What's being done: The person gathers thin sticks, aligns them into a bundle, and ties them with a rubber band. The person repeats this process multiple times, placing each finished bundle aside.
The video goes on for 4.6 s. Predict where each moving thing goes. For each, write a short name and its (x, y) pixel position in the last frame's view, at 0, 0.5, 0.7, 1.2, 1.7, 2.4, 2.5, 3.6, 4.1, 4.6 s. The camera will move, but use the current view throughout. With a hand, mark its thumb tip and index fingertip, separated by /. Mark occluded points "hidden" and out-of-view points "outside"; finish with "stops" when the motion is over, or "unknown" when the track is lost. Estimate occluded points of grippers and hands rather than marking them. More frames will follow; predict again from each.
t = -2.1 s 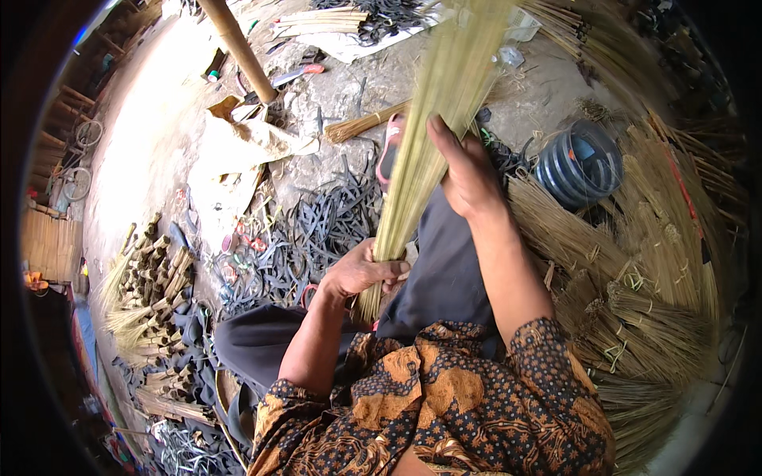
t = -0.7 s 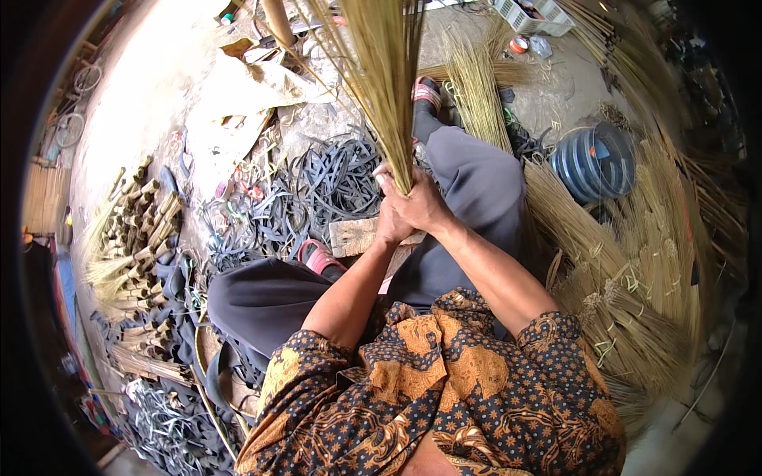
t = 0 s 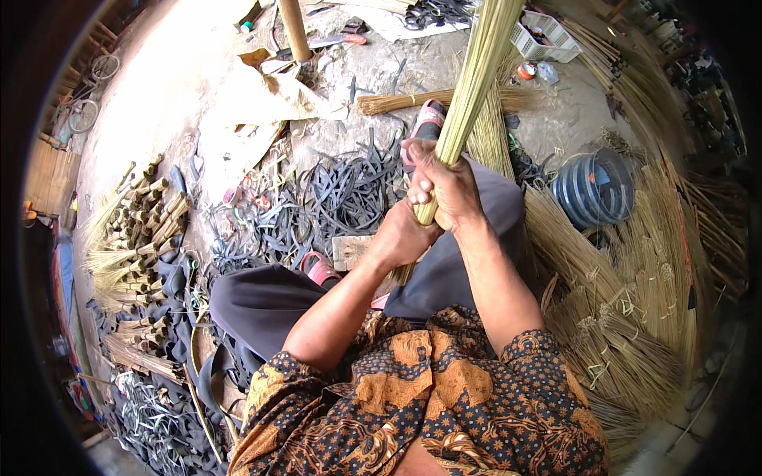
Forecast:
bundle of thin yellow-green sticks: (461, 117) (469, 89) (459, 65) (314, 94) (296, 109) (364, 89) (367, 89) (450, 188) (363, 102) (375, 106)
black rubber strip: hidden hidden hidden hidden hidden (320, 160) (318, 160) (331, 180) (335, 188) (315, 174)
left hand: (440, 223)/(433, 215) (428, 224)/(416, 214) (408, 217)/(395, 204) (309, 164)/(295, 163) (289, 171)/(275, 175) (310, 169)/(293, 160) (311, 170)/(291, 152) (380, 278)/(391, 266) (327, 181)/(312, 181) (323, 185)/(301, 154)
right hand: (420, 147)/(411, 147) (410, 142)/(407, 152) (394, 141)/(392, 154) (389, 197)/(390, 195) (381, 217)/(385, 216) (342, 175)/(335, 184) (335, 172)/(329, 184) (337, 171)/(343, 170) (353, 205)/(346, 210) (331, 186)/(329, 198)

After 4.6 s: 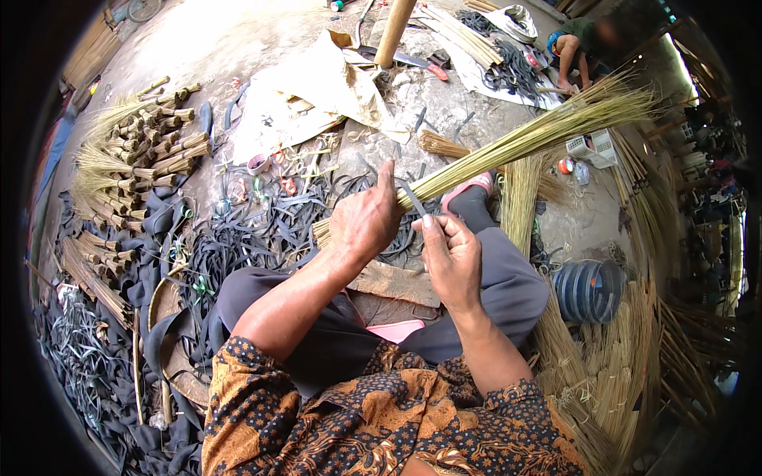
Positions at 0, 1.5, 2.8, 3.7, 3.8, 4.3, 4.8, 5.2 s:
bundle of thin yellow-green sticks: (479, 162) (484, 176) (499, 177) (481, 152) (505, 165) (498, 164) (473, 178) (477, 161)
black rubber strip: (413, 200) (399, 211) (407, 184) (417, 224) (423, 227) (405, 207) (411, 218) (427, 229)
left hand: (396, 208)/(387, 168) (403, 233)/(398, 224) (407, 227)/(399, 218) (410, 227)/(401, 216) (422, 250)/(411, 241) (419, 234)/(399, 221) (402, 221)/(389, 210) (420, 211)/(396, 216)
right hand: (427, 220)/(415, 228) (404, 199)/(400, 217) (425, 208)/(433, 207) (448, 260)/(444, 263) (451, 253)/(450, 257) (451, 224)/(447, 226) (425, 233)/(416, 246) (461, 273)/(461, 286)

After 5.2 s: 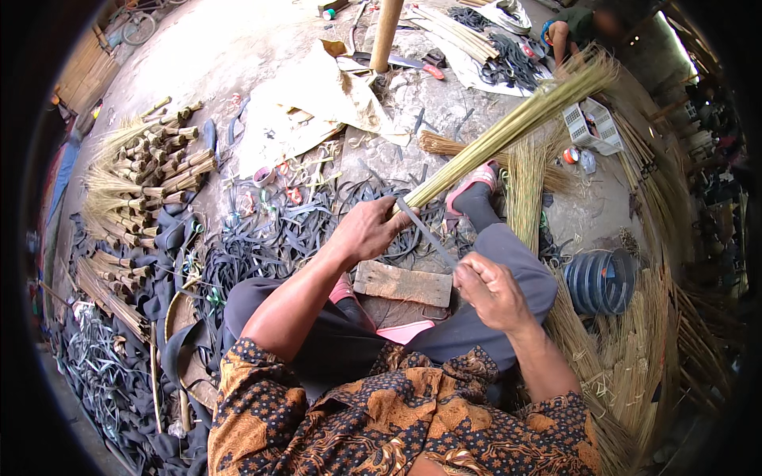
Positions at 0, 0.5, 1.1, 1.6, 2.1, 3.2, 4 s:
bundle of thin yellow-green sticks: (470, 157) (518, 181) (493, 183) (474, 141) (449, 122) (429, 120) (434, 156)
black rubber strip: (423, 228) (429, 235) (419, 220) (427, 209) (413, 189) (448, 248) (451, 265)
left hand: (416, 211)/(394, 218) (438, 247)/(433, 229) (420, 236)/(405, 220) (438, 210)/(428, 207) (420, 191)/(420, 190) (476, 167)/(460, 185) (494, 181)/(473, 178)
right hand: (459, 271)/(461, 284) (466, 241)/(461, 235) (436, 219)/(446, 218) (438, 226)/(447, 227) (430, 204)/(438, 196) (425, 299)/(420, 294) (420, 295)/(416, 292)

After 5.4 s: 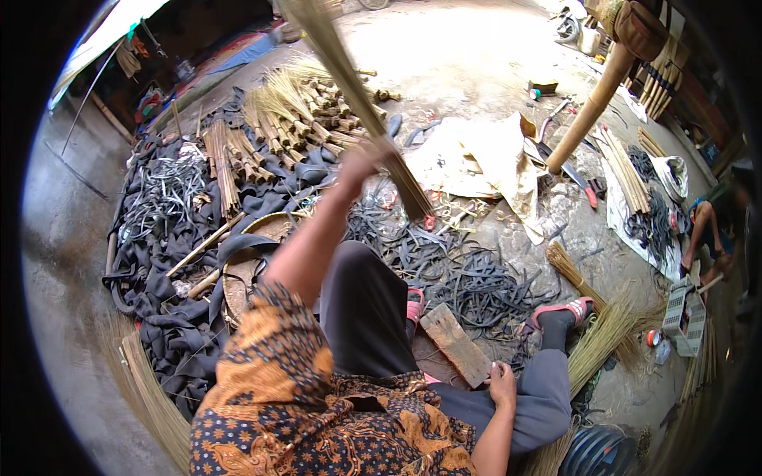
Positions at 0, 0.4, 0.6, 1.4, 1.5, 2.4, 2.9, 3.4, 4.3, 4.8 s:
bundle of thin yellow-green sticks: (361, 105) (295, 100) hidden hidden hidden hidden hidden hidden hidden hidden
bundle of thin yellow-green sticks: (599, 345) (599, 345) (599, 345) (599, 345) (599, 345) (576, 380) (579, 391) (572, 396) stops
left hand: (393, 152)/(389, 147) (346, 130)/(351, 134) (407, 176)/(404, 178) (398, 195)/(392, 197) (397, 195)/(392, 197) (395, 197)/(391, 199) stops
right hand: (495, 365)/(495, 364) (557, 368)/(557, 360) (594, 414)/(595, 414) (518, 396)/(529, 411) (521, 400)/(526, 410) (525, 397)/(525, 402) (538, 412)/(541, 417) (530, 419)/(534, 426) (537, 416)/(536, 426) (527, 412)/(528, 422)

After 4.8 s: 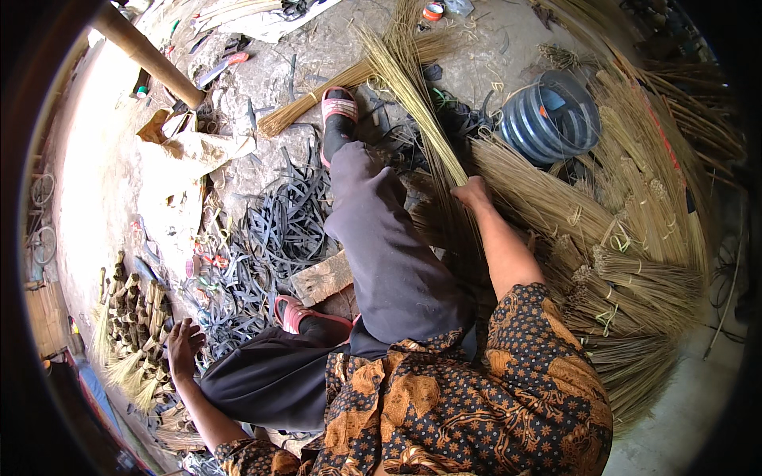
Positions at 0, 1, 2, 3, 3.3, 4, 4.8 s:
bundle of thin yellow-green sticks: (441, 145) (436, 144) (452, 137) (513, 123) (520, 123) (408, 67) (339, 69)
left hand: (183, 320)/(191, 320) (183, 298)/(188, 296) (288, 196)/(296, 194) (427, 103)/(386, 100) (389, 57)/(402, 72) (488, 110)/(491, 118) (357, 190)/(324, 118)
right hand: (450, 192)/(465, 189) (435, 193)/(452, 189) (463, 183)/(469, 181) (503, 217)/(497, 211) (509, 259)/(501, 244) (472, 199)/(494, 177) unknown

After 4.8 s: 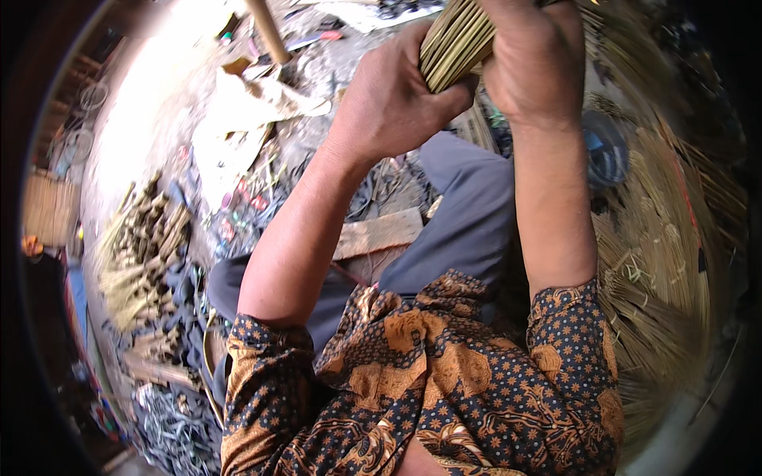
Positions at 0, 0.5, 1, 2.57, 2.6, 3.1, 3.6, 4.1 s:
bundle of thin yellow-green sticks: (458, 42) (379, 121) (362, 123) (384, 119) (386, 120) (390, 125) (453, 100) (414, 92)
left hand: (463, 98)/(450, 58) (395, 188)/(393, 168) (396, 189)/(393, 171) (410, 186)/(408, 174) (410, 187)/(409, 176) (411, 191)/(408, 172) (429, 214)/(420, 210) (429, 202)/(428, 197)
right hand: outside (345, 163)/(344, 153) (335, 160)/(331, 140) (360, 150)/(360, 149) (362, 147)/(362, 145) (371, 167)/(367, 160) (422, 99)/(415, 80) (389, 112)/(381, 113)

